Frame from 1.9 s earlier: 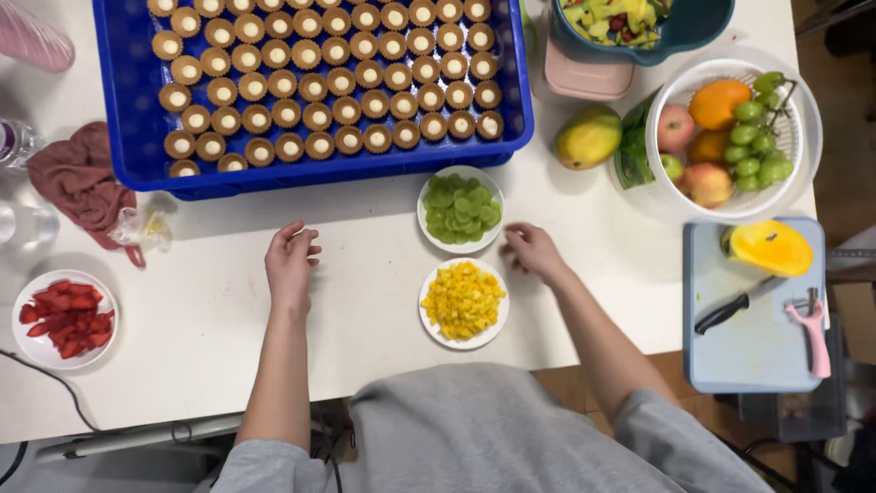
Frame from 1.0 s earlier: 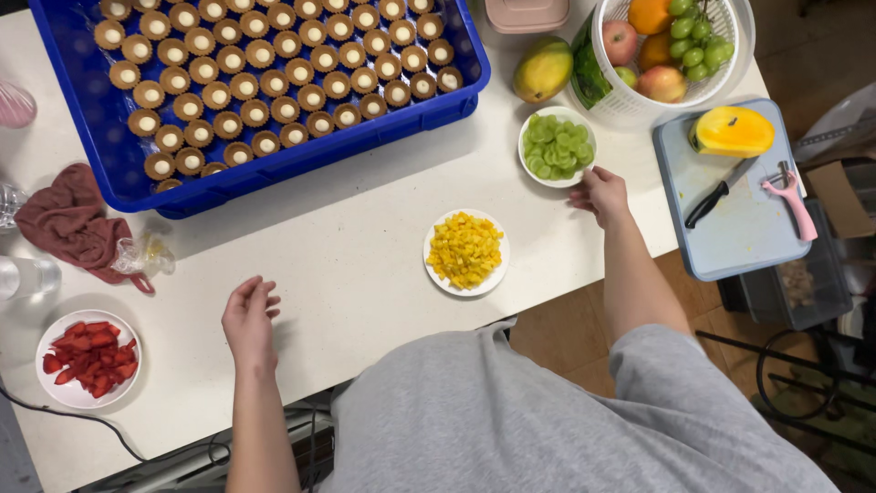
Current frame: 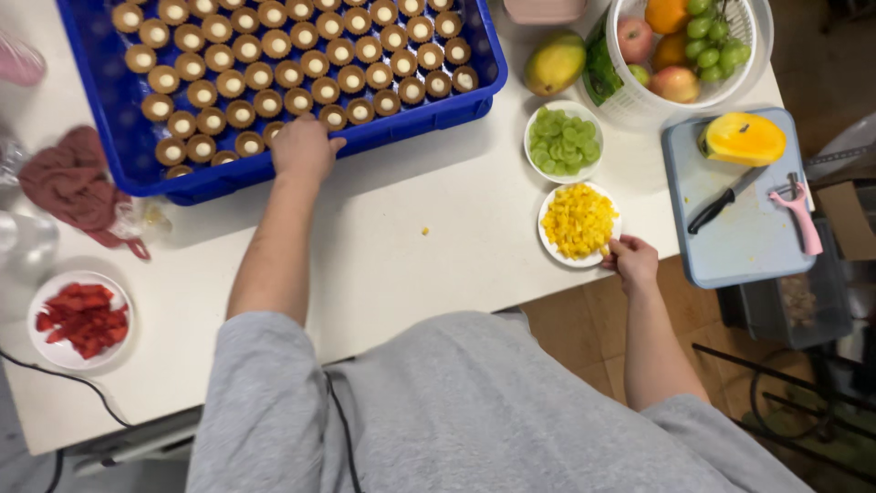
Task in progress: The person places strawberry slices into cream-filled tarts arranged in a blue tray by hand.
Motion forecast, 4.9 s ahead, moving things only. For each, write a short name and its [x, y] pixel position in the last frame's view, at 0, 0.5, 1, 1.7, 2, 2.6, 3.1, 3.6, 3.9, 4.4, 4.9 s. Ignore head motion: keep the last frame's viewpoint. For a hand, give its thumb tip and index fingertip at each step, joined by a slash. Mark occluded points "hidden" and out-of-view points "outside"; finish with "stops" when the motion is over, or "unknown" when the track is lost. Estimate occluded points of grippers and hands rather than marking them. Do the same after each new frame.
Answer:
white plate of diced mango: [579, 223] [575, 189] [543, 175] stops
blue tray of cream-filled tarts: [283, 62] [288, 101] [312, 121] [291, 121] stops
strawberry slice: hidden hidden hidden hidden hidden hidden hidden [128, 147] [154, 149] [141, 196] [64, 230]
strawberry slice: hidden hidden hidden hidden hidden hidden hidden [135, 171] [150, 169] [142, 215] [76, 247]
left hand: [343, 144]/[318, 137] [344, 202]/[329, 195] [347, 238]/[347, 233] [52, 217]/[4, 197] [90, 218]/[69, 199] [61, 208]/[54, 197] [48, 207]/[37, 198] [125, 155]/[125, 143] [143, 152]/[149, 142] [136, 201]/[140, 191] [62, 235]/[62, 228]
right hand: [610, 239]/[613, 237] [612, 203]/[615, 201] [553, 109]/[553, 102] [324, 161]/[323, 158] [301, 174]/[300, 170] [261, 147]/[262, 143] [247, 156]/[248, 154] [151, 142]/[146, 144] [174, 143]/[175, 149] [196, 146]/[201, 148] [43, 183]/[35, 182]

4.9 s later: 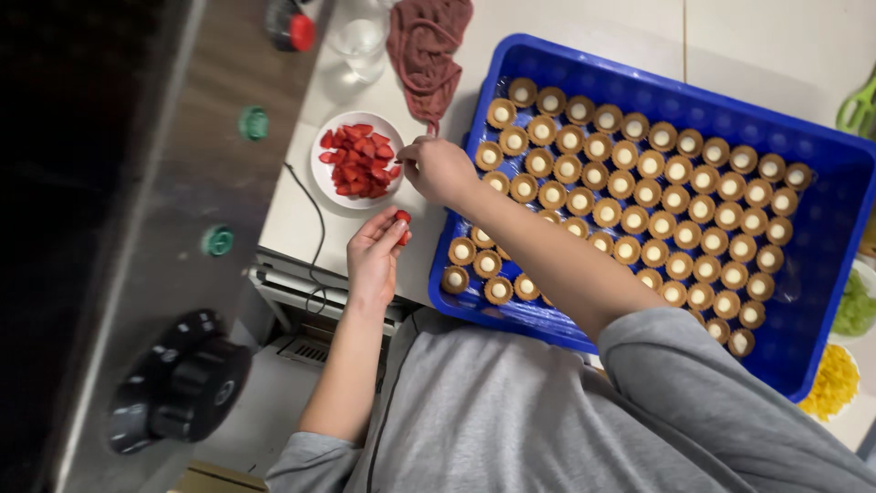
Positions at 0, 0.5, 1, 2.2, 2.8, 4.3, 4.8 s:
strawberry slice: [402, 216] [444, 201] [545, 215] [542, 233] [562, 259] hidden hidden
strawberry slice: [405, 237] [463, 239] [526, 241] hidden [539, 283] [490, 269] [489, 273]
left hand: [403, 225]/[398, 209] [440, 210]/[438, 193] [528, 228]/[537, 205] [539, 244]/[546, 230] [549, 269]/[556, 262] [496, 251]/[502, 247] [494, 255]/[499, 251]
right hand: [410, 167]/[402, 160] [456, 203]/[450, 195] [550, 221]/[545, 212] [553, 233]/[551, 223] [562, 276]/[559, 264] [532, 86]/[532, 81] [530, 83]/[529, 78]

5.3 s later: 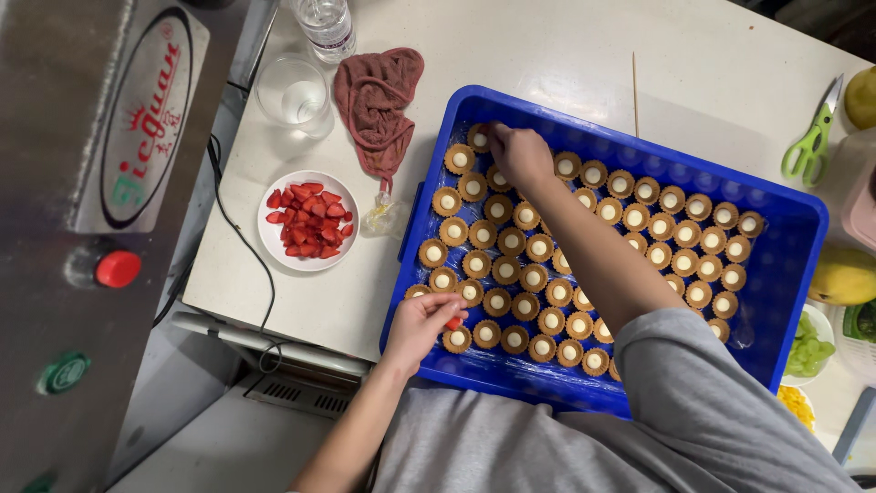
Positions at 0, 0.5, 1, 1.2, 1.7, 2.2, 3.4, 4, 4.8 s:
strawberry slice: [453, 323] [484, 272] [509, 278] [509, 267] [512, 198] [515, 137] [511, 137] [503, 121] [503, 121]
left hand: [455, 303]/[462, 297] [448, 252]/[479, 241] [476, 250]/[502, 239] [472, 252]/[501, 246] [439, 264]/[468, 263] [434, 270]/[463, 270] [432, 269]/[460, 272] [392, 263]/[401, 255] [346, 202]/[346, 199]
right hand: [494, 138]/[491, 125] [509, 268]/[502, 253] [511, 298]/[508, 277] [516, 279]/[514, 269] [530, 142]/[529, 136] [516, 133]/[519, 130] [514, 134]/[517, 134] [530, 187]/[529, 164] [580, 344]/[580, 329]

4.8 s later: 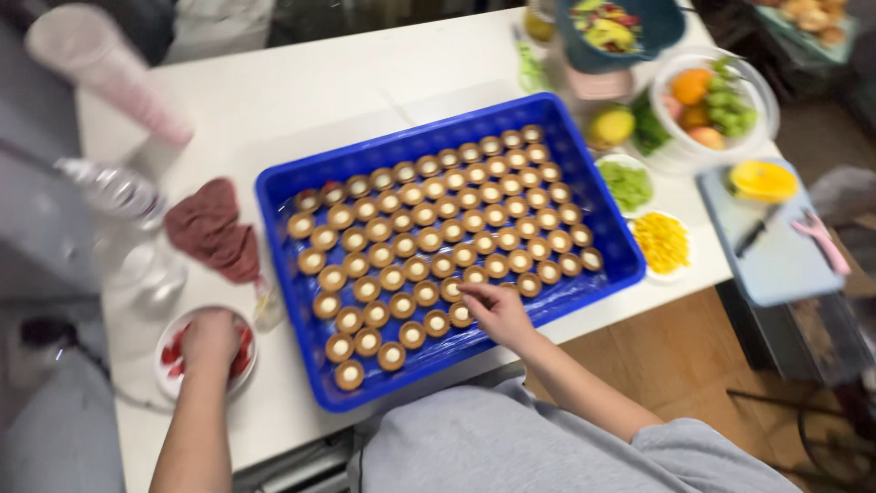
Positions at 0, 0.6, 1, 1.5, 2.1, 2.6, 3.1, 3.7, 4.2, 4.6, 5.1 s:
strawberry slice: hidden hidden [248, 317] [376, 298] [347, 207] [335, 193] [325, 181] stops
left hand: [228, 329]/[229, 327] [220, 322]/[215, 318] [245, 325]/[239, 315] [371, 312]/[366, 298] [308, 297]/[306, 290] [315, 310]/[315, 304] [317, 318]/[318, 311] [322, 319]/[323, 312] [336, 319]/[336, 312] [351, 342]/[351, 330] [360, 334]/[360, 325]
right hand: [465, 299]/[459, 290] [475, 312]/[468, 305] [425, 315]/[417, 312] [382, 305]/[374, 302] [353, 207]/[345, 199] [324, 183]/[320, 172] [326, 180]/[323, 174] [330, 179]/[328, 176] [342, 176]/[341, 168] [787, 151]/outside [809, 200]/outside

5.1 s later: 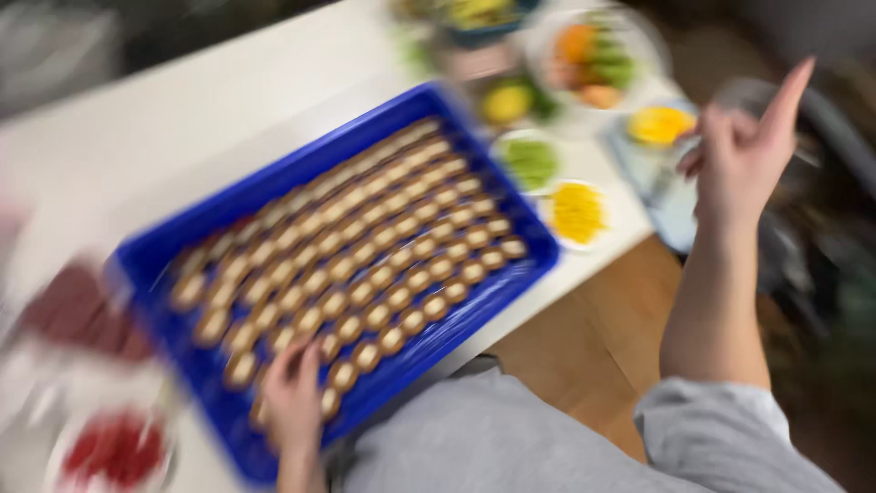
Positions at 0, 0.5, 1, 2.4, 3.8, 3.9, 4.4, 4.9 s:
white plate of strawberry slices: [112, 453] [112, 453] [125, 397] [94, 430] stops
strawberry slice: hidden hidden hidden hidden [248, 396] [251, 398] [251, 334] [239, 251]
strawberry slice: hidden hidden hidden hidden [261, 380] [263, 383] [250, 368] [242, 373]
left hand: [308, 355]/[307, 345] [131, 410]/[94, 413] [105, 385]/[56, 397] [141, 381]/[133, 366] [255, 385]/[248, 375] [256, 387]/[250, 377] [240, 375]/[235, 365] [231, 380]/[227, 371]
right hand: [709, 131]/[789, 84] [327, 342]/[302, 299] [321, 327]/[311, 300] [335, 323]/[328, 303] [270, 386]/[265, 383] [274, 386]/[270, 383] [276, 323]/[273, 321] [251, 238]/[252, 237]

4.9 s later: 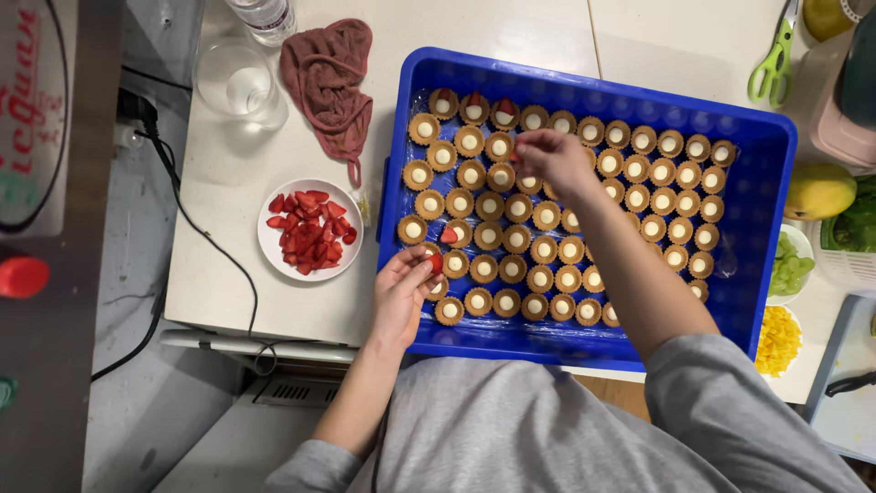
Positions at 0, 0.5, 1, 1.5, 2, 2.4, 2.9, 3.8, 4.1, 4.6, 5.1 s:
strawberry slice: [515, 156] [540, 113] hidden hidden hidden hidden [526, 111] [538, 103] stops
strawberry slice: [435, 264] [430, 264] [435, 265] [435, 266] [434, 267] [433, 270] [435, 266] [505, 224] [512, 230] [520, 231] [539, 246]
left hand: [425, 264]/[424, 251] [421, 265]/[420, 252] [425, 265]/[424, 253] [425, 266]/[423, 253] [424, 268]/[423, 255] [423, 270]/[421, 257] [426, 266]/[424, 253] [497, 234]/[498, 221] [500, 229]/[506, 222] [513, 241]/[512, 224] [534, 256]/[536, 242]
right hand: [523, 147]/[518, 143] [547, 108]/[547, 101] [537, 107]/[540, 102] [533, 106]/[535, 104] [535, 109]/[534, 104] [534, 109]/[537, 106] [535, 109]/[536, 104] [511, 230]/[507, 224] [518, 237]/[516, 225] [532, 238]/[527, 223] [545, 253]/[541, 248]

